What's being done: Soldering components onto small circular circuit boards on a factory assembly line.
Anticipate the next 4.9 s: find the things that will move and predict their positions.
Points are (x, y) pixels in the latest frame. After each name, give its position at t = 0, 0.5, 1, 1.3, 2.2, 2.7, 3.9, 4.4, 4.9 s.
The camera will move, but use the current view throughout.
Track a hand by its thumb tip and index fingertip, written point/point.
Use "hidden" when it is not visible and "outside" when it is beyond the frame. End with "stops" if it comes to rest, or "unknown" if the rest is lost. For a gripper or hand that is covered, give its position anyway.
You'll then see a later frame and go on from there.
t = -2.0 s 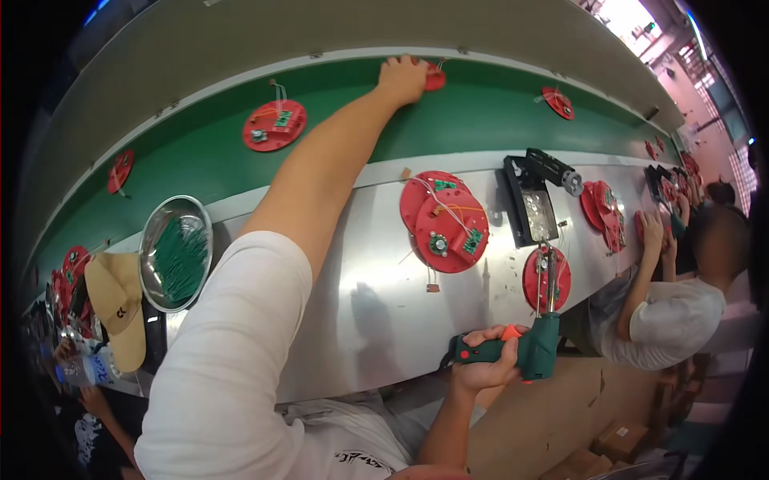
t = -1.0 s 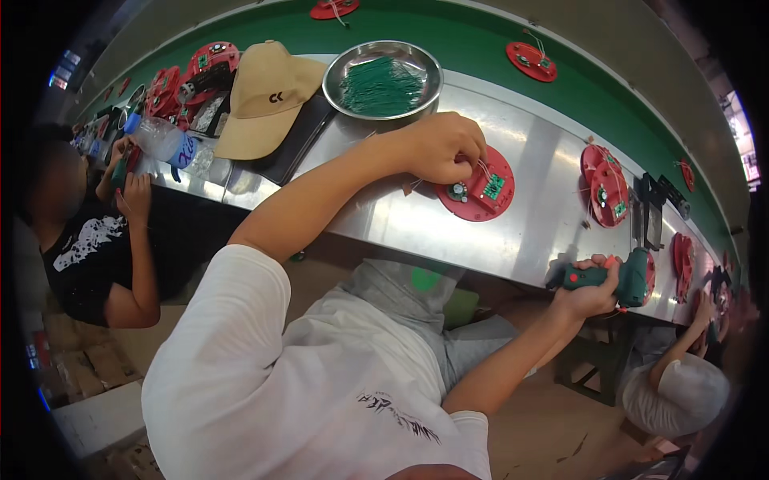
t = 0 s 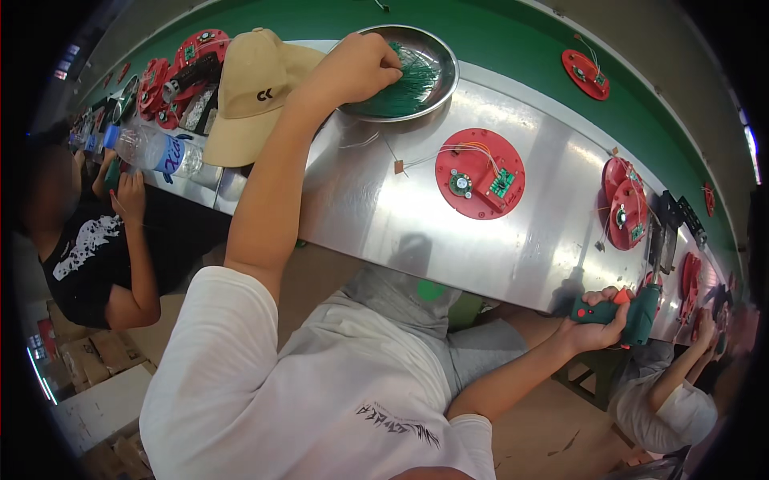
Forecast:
green soldering gun: (642, 312) (642, 314) (641, 313) (640, 314) (564, 309) (555, 300) (562, 295) (577, 306) (569, 307)
thin green wire: hidden hidden (401, 52) (435, 75) (492, 172) stops
left hand: (394, 74)/(396, 67) (392, 69)/(391, 62) (395, 50)/(398, 44) (434, 73)/(440, 69) (483, 175)/(484, 169) (482, 183)/(479, 177) stops
right hand: (629, 304)/(624, 290) (629, 306)/(626, 288) (629, 306)/(626, 288) (628, 308)/(626, 289) (535, 319)/(543, 282) (526, 312)/(540, 282) (535, 307)/(544, 279) (552, 312)/(562, 279) (538, 315)/(549, 282)

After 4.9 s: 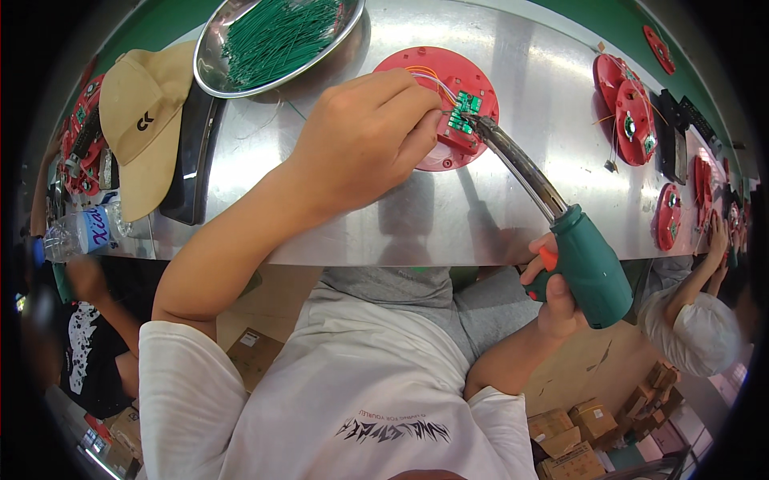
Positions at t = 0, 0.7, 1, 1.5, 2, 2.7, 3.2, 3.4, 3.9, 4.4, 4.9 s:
green soldering gun: (590, 260) (591, 258) (588, 253) (605, 248) (645, 253) (650, 223) (646, 254) (644, 242) (652, 243) (660, 245) (665, 237)
red disc with circuit board: (436, 108) (436, 108) (436, 108) (436, 108) (434, 106) (491, 46) outside stops
red disc with circuit board: hidden hidden hidden hidden hidden outside outside outside (491, 58) (429, 114) (429, 114)
left hand: (434, 118)/(431, 113) (438, 117)/(440, 106) (435, 120)/(436, 112) (437, 119)/(437, 112) (435, 119)/(434, 111) (433, 50)/(494, 23) outside outside (487, 32)/(531, 44) (358, 14)/outside (295, 7)/(297, 3)
right hand: (553, 281)/(559, 229) (563, 278)/(567, 226) (553, 275)/(561, 224) (580, 267)/(576, 221) (628, 253)/(621, 221) (644, 216)/(633, 198) (639, 243)/(637, 225) (639, 230)/(635, 213) (647, 228)/(633, 205) (652, 227)/(637, 209) (658, 221)/(642, 206)

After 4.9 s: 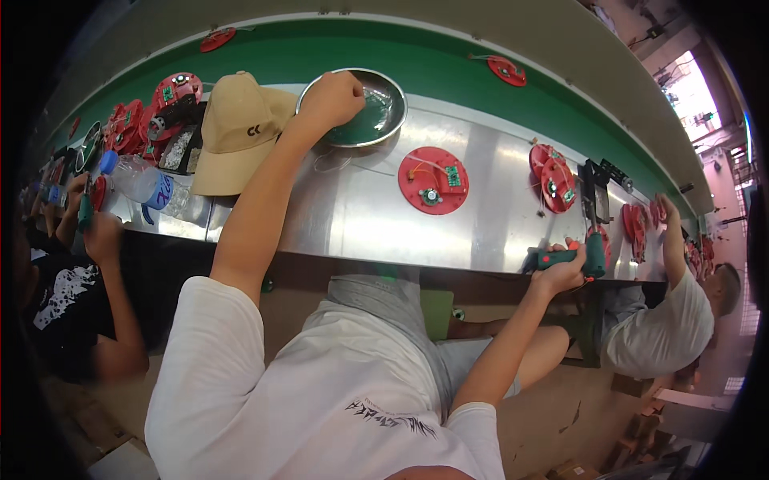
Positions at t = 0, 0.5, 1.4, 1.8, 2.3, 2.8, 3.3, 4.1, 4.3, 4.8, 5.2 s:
green soldering gun: (594, 254) (594, 254) (532, 259) (529, 253) (535, 249) (558, 242) (553, 242) (547, 251) (534, 253) (521, 250) (516, 245)
thin green wire: hidden (372, 92) (436, 183) stops
left hand: (358, 100)/(357, 96) (367, 94)/(369, 91) (415, 191)/(410, 191) (418, 192)/(408, 192) (420, 191)/(407, 192) (415, 191)/(411, 190) (411, 185)/(410, 184) (424, 182)/(427, 172) (423, 187)/(425, 180) stops
right hand: (585, 244)/(572, 239) (582, 250)/(569, 239) (513, 269)/(512, 248) (511, 266)/(509, 246) (517, 263)/(511, 249) (553, 257)/(530, 244) (549, 255)/(528, 240) (532, 261)/(524, 247) (519, 265)/(519, 243) (503, 264)/(503, 246) (496, 262)/(496, 246)

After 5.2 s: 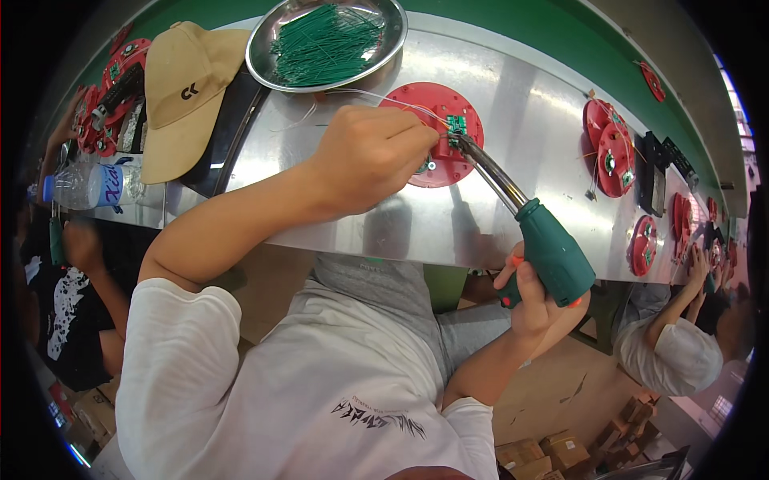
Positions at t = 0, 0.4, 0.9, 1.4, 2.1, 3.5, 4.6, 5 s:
green soldering gun: (553, 247) (585, 263) (595, 266) (631, 323) (614, 324) (605, 293) (613, 229) (613, 230)
red disc with circuit board: (430, 134) (430, 134) (454, 139) (511, 203) (680, 84) stops
red disc with circuit board: outside outside outside outside outside (498, 171) (438, 168) (437, 166)
left hand: (423, 148)/(426, 142) (426, 147)/(431, 141) (418, 137)/(426, 129) (426, 159)/(459, 118) outside (454, 142)/(496, 151) (422, 143)/(438, 139) (366, 34)/(369, 25)
right hand: (521, 265)/(525, 242) (557, 275)/(560, 235) (570, 267)/(582, 235) (623, 318)/(630, 295) (608, 327)/(605, 300) (598, 280)/(593, 259) (599, 232)/(586, 214) (599, 229)/(587, 211)

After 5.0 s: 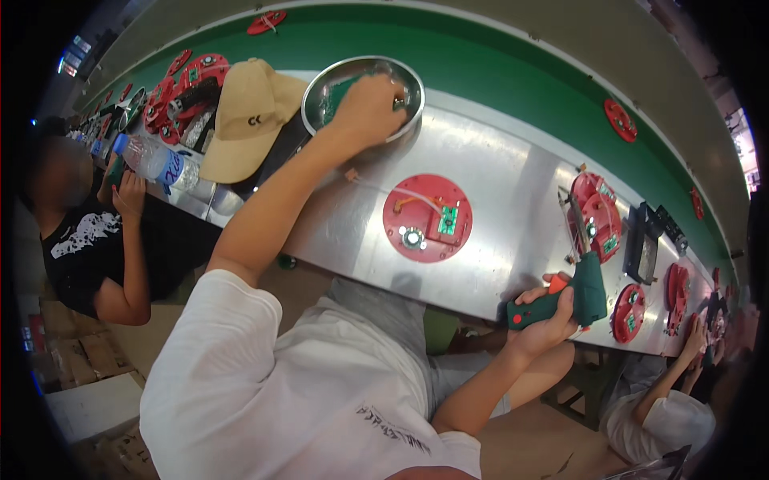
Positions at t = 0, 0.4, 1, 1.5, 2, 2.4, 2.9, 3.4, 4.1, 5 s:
green soldering gun: (588, 288) (588, 282) (586, 284) (582, 298) (533, 333) (526, 326) (530, 319) (534, 314) (545, 327) (533, 328)
thin green wire: hidden hidden (391, 84) (391, 93) (434, 218) (441, 218) stops
left hand: (394, 106)/(399, 98) (388, 94)/(399, 83) (384, 85)/(387, 84) (386, 93)/(385, 88) (427, 219)/(426, 214) (425, 222)/(428, 217) (427, 221)/(430, 216) stops
right hand: (572, 287)/(564, 272) (571, 282)/(562, 269) (569, 284)/(561, 270) (561, 303)/(559, 280) (501, 336)/(522, 298) (495, 333)/(515, 305) (501, 332)/(517, 299) (507, 327)/(520, 295) (515, 337)/(534, 301) (503, 338)/(512, 317)

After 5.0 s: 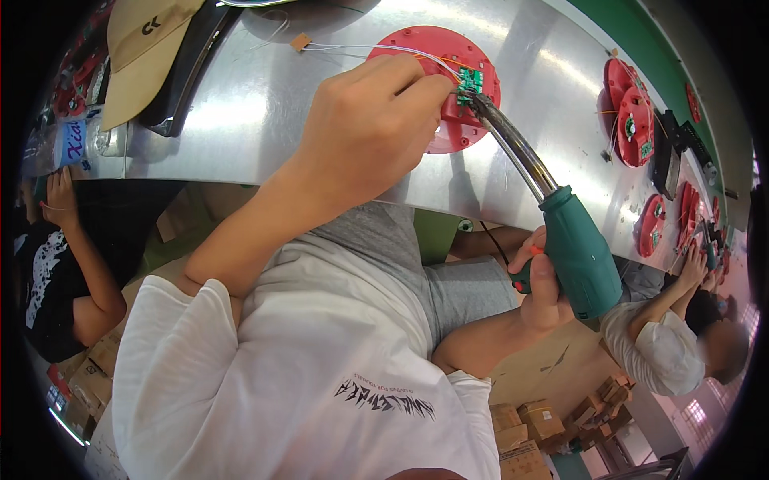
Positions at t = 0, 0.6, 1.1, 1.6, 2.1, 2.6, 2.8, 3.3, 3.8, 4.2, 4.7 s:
green soldering gun: (578, 247) (588, 247) (590, 239) (625, 291) (634, 268) (636, 251) (627, 246) (624, 242) (630, 249) (634, 253) (637, 252)
red disc with circuit board: (434, 90) (460, 77) (455, 92) (489, 118) (491, 107) outside stops
red disc with circuit board: hidden hidden hidden hidden hidden hidden hidden outside (456, 57) (440, 56) (440, 56)
left hand: (429, 101)/(442, 87) (422, 81)/(436, 73) (401, 79)/(407, 72) (384, 39)/(382, 38) (444, 52)/(443, 25) outside unknown
right hand: (542, 257)/(549, 227) (544, 241)/(572, 217) (565, 246)/(582, 220) (610, 293)/(622, 255) (621, 266)/(619, 231) (628, 239)/(615, 212) (619, 233)/(610, 210) (619, 233)/(612, 210) (625, 241)/(615, 213) stops

